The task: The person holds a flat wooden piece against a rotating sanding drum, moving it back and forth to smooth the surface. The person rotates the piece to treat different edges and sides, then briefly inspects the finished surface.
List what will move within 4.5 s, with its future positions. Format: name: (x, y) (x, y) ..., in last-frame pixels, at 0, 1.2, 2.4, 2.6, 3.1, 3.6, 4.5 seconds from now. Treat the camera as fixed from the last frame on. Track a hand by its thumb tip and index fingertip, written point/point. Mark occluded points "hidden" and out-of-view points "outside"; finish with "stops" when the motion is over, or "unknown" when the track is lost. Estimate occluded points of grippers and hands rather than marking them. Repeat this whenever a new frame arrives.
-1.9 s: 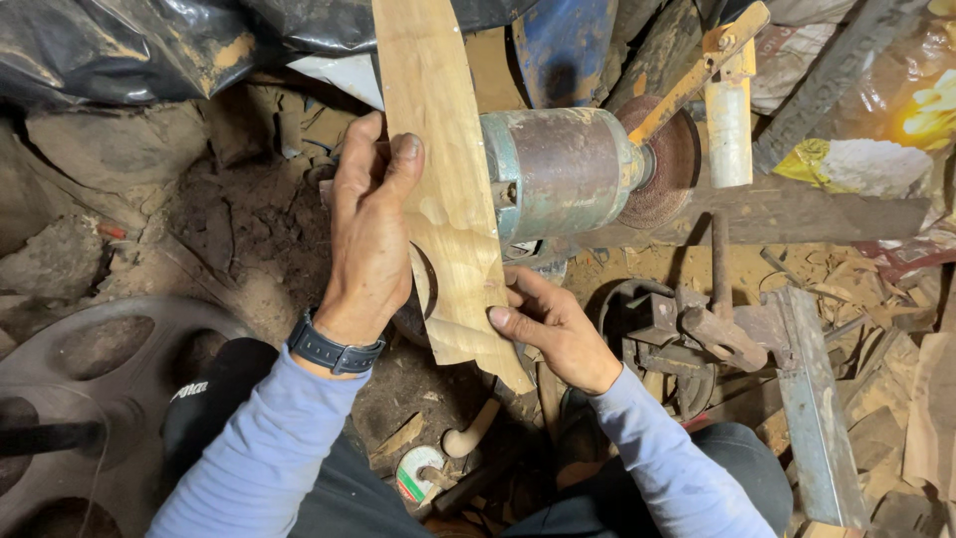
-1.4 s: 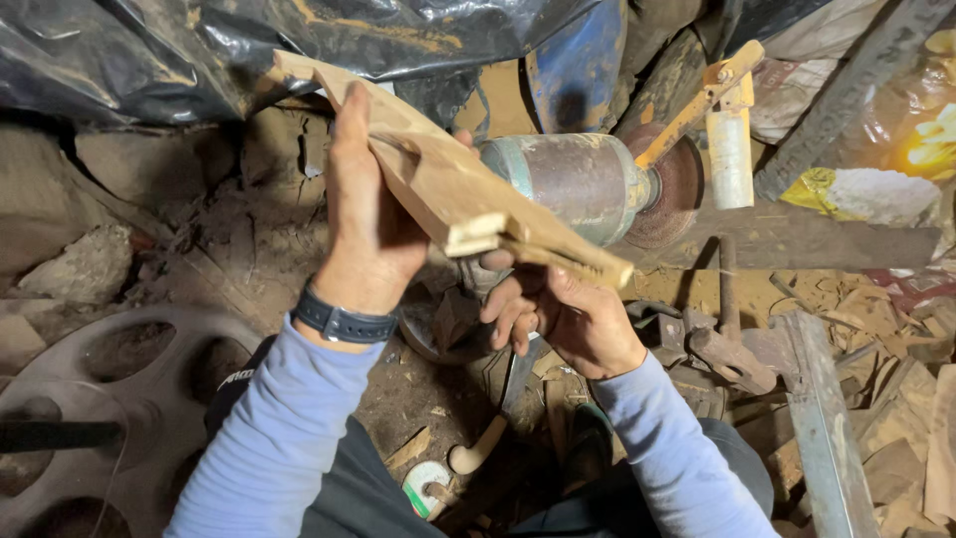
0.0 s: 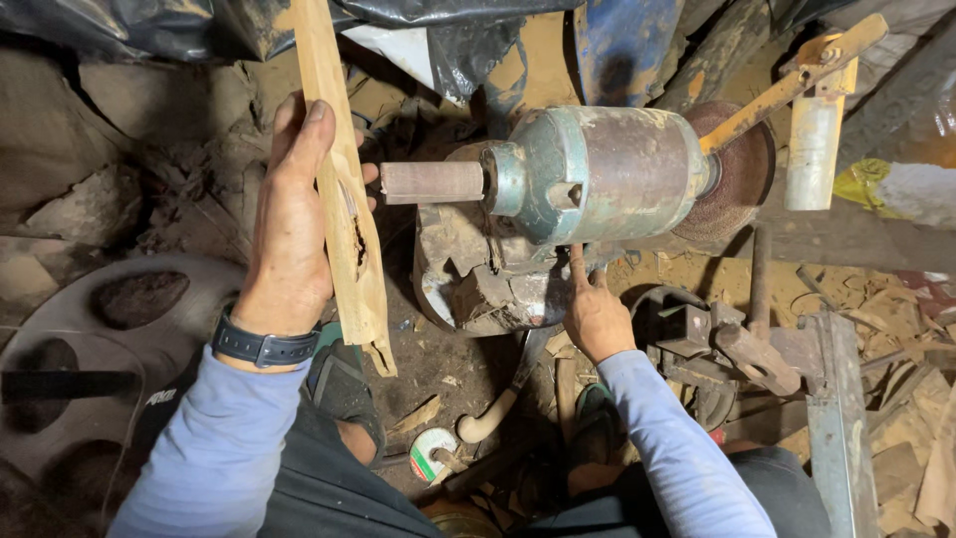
flat curved wooden sheath piece: (338, 172) (443, 159) (445, 148) (443, 143) (444, 140) (450, 170) (463, 286)
left hand: (317, 114)/(335, 102) (435, 185)/(456, 194) (430, 162)/(443, 165) (428, 154)/(430, 161) (429, 154)/(433, 160) (439, 209)/(444, 202) (437, 251)/(433, 239)
right hand: (585, 304)/(584, 239) (437, 279)/(454, 232) (446, 247)/(447, 244) (446, 239)/(447, 252) (447, 241)/(447, 248) (450, 308)/(460, 259) (463, 460)/(474, 402)

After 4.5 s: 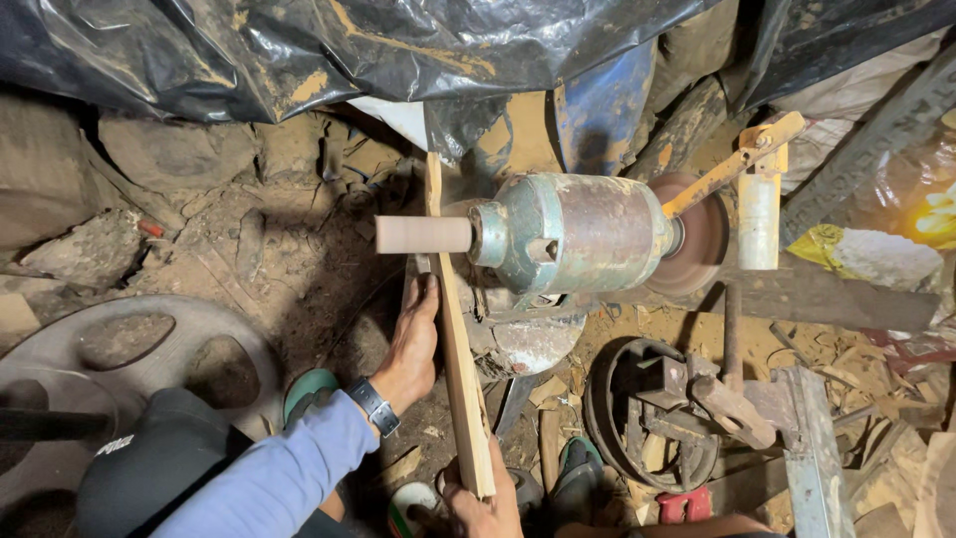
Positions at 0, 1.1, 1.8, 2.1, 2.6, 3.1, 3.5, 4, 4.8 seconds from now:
flat curved wooden sheath piece: (454, 314) (438, 203) (435, 170) (437, 175) (443, 221) (454, 303) (461, 329) (415, 253) (399, 200)
left hand: (431, 281)/(427, 270) (428, 211)/(431, 211) (421, 183)/(420, 185) (423, 190)/(426, 192) (431, 258)/(428, 247) (447, 353)/(437, 336) (455, 374)/(440, 360) (401, 243)/(399, 241) (387, 196)/(386, 198)
right hand: (451, 486)/(462, 429) (439, 323)/(446, 292) (435, 267)/(436, 277) (439, 271)/(438, 279) (443, 367)/(458, 321) (457, 475)/(468, 411) (458, 485)/(476, 436) (420, 346)/(412, 348) (411, 263)/(407, 271)

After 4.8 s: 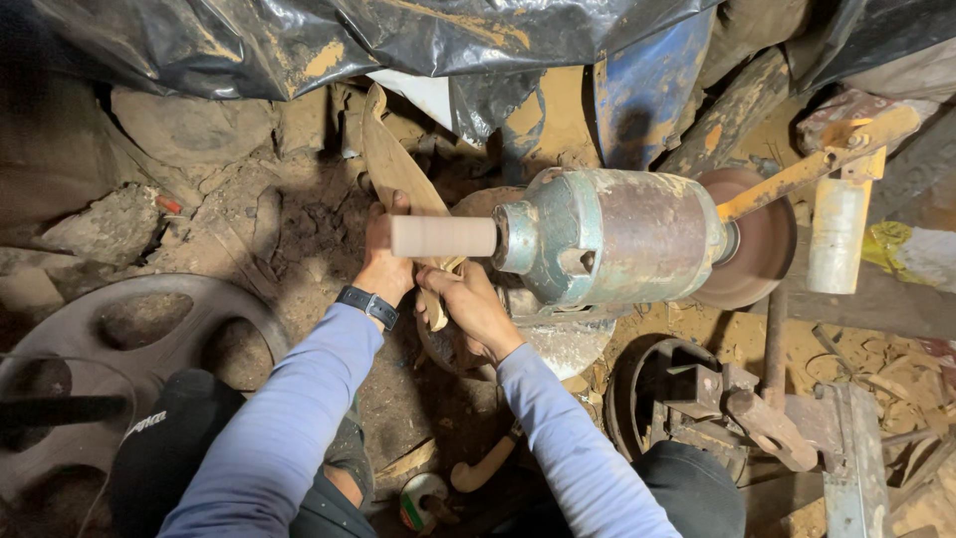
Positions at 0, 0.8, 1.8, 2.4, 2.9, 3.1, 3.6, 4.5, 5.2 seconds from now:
flat curved wooden sheath piece: (414, 199) (435, 258) (463, 348) (409, 295) (431, 192) (439, 170) (454, 154) (463, 247) (477, 343)
left hand: (401, 192)/(401, 192) (420, 266)/(408, 242) (458, 408)/(456, 388) (396, 319)/(441, 339) (411, 207)/(443, 215) (412, 188)/(448, 201) (425, 168)/(463, 177) (441, 276)/(483, 268) (459, 400)/(493, 384)
right hand: (425, 272)/(420, 280) (432, 377)/(424, 385) (469, 527)/(476, 474) (459, 479)/(470, 403) (465, 305)/(446, 298) (465, 278)/(453, 284) (475, 259)/(467, 269) (491, 380)/(470, 355) (506, 514)/(488, 461)

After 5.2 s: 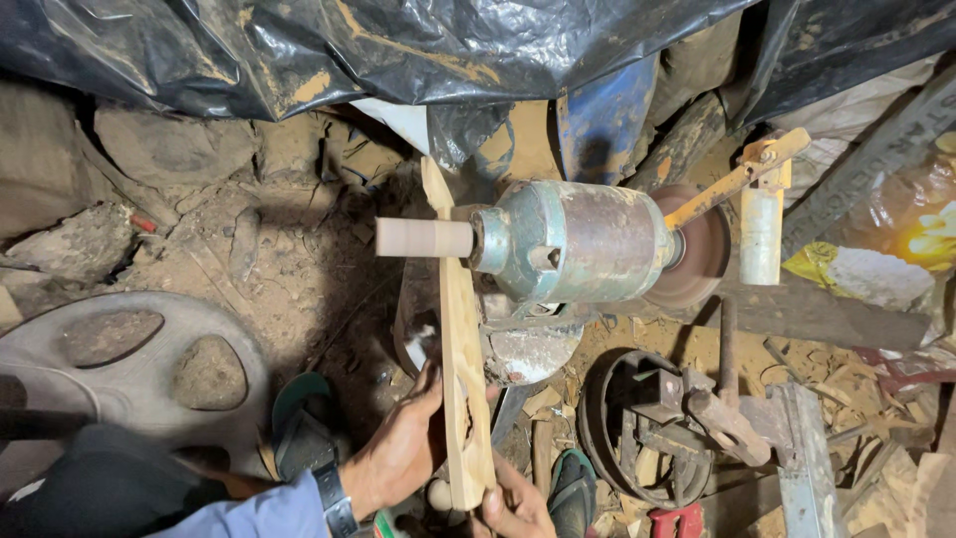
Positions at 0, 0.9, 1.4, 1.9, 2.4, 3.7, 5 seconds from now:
flat curved wooden sheath piece: (460, 329) (419, 266) (386, 196) (365, 182) (370, 181) (347, 258) (455, 403)
left hand: (444, 375)/(475, 364) (394, 299)/(446, 300) (363, 226)/(406, 224) (344, 206)/(383, 207) (346, 207)/(389, 210) (317, 265)/(334, 252) (420, 288)/(438, 278)
right hand: (489, 487)/(472, 445) (461, 399)/(447, 376) (436, 308)/(420, 291) (428, 286)/(409, 274) (425, 287)/(412, 273) (427, 396)/(439, 357) (454, 396)/(450, 361)

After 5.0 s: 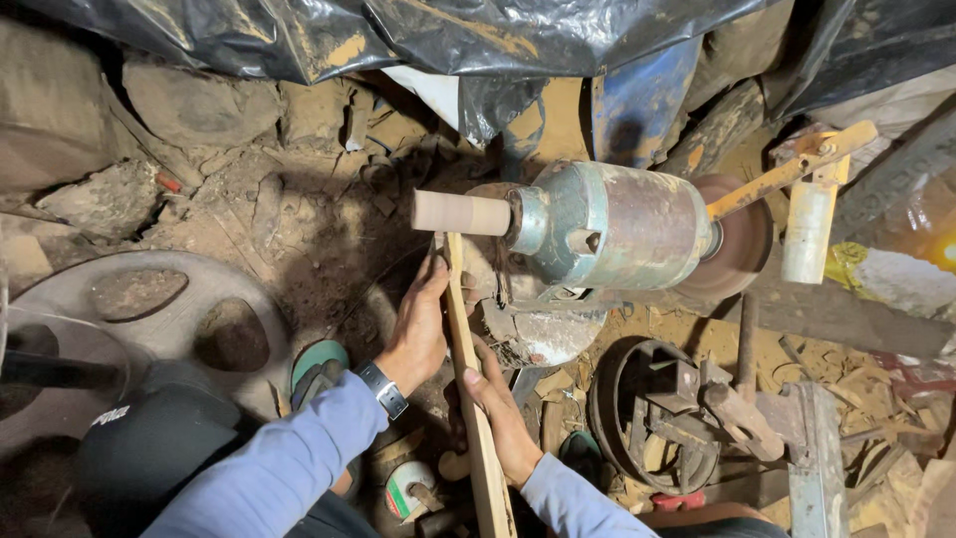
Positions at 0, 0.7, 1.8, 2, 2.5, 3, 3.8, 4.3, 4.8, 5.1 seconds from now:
flat curved wooden sheath piece: (469, 381) (477, 367) (474, 367) (475, 364) (476, 362) (474, 362) (475, 378) (496, 366) (499, 359) (499, 356)
left hand: (440, 262)/(458, 253) (457, 242)/(469, 241) (459, 256)/(474, 253) (465, 265)/(478, 258) (458, 252)/(467, 240) (461, 228)/(476, 224) (467, 280)/(465, 259) (466, 226)/(480, 222) (461, 213)/(475, 226) (462, 215)/(476, 226)
right hand: (471, 374)/(466, 338) (476, 345)/(474, 315) (475, 366)/(476, 326) (477, 374)/(477, 332) (479, 354)/(475, 321) (474, 332)/(472, 302) (478, 380)/(476, 345) (497, 309)/(481, 291) (496, 296)/(475, 284) (499, 297)/(479, 282)

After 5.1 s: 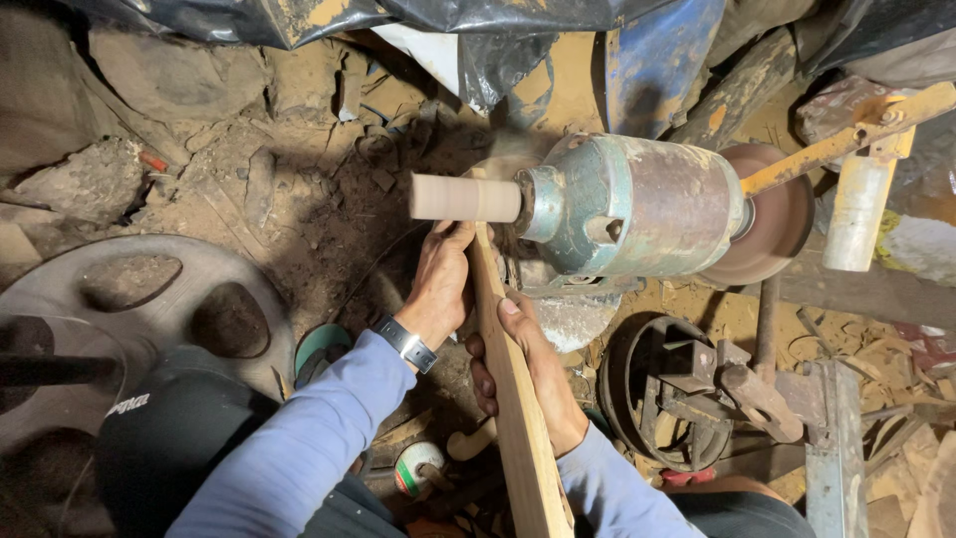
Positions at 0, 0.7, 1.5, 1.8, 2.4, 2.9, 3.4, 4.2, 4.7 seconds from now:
flat curved wooden sheath piece: (509, 366) (508, 363) (517, 377) (519, 369) (510, 363) (477, 388) (477, 392) (475, 413) (446, 380)
left hand: (467, 209)/(481, 221) (469, 209)/(481, 220) (465, 222)/(481, 219) (469, 204)/(483, 211) (470, 213)/(483, 215) (456, 263)/(469, 251) (457, 272)/(482, 263) (438, 306)/(446, 291) (398, 276)/(421, 261)
right hand: (510, 306)/(486, 286) (509, 303)/(486, 289) (514, 309)/(483, 315) (515, 300)/(486, 313) (513, 307)/(485, 312) (465, 374)/(510, 318) (462, 379)/(495, 337) (453, 396)/(467, 325) (445, 424)/(436, 383)

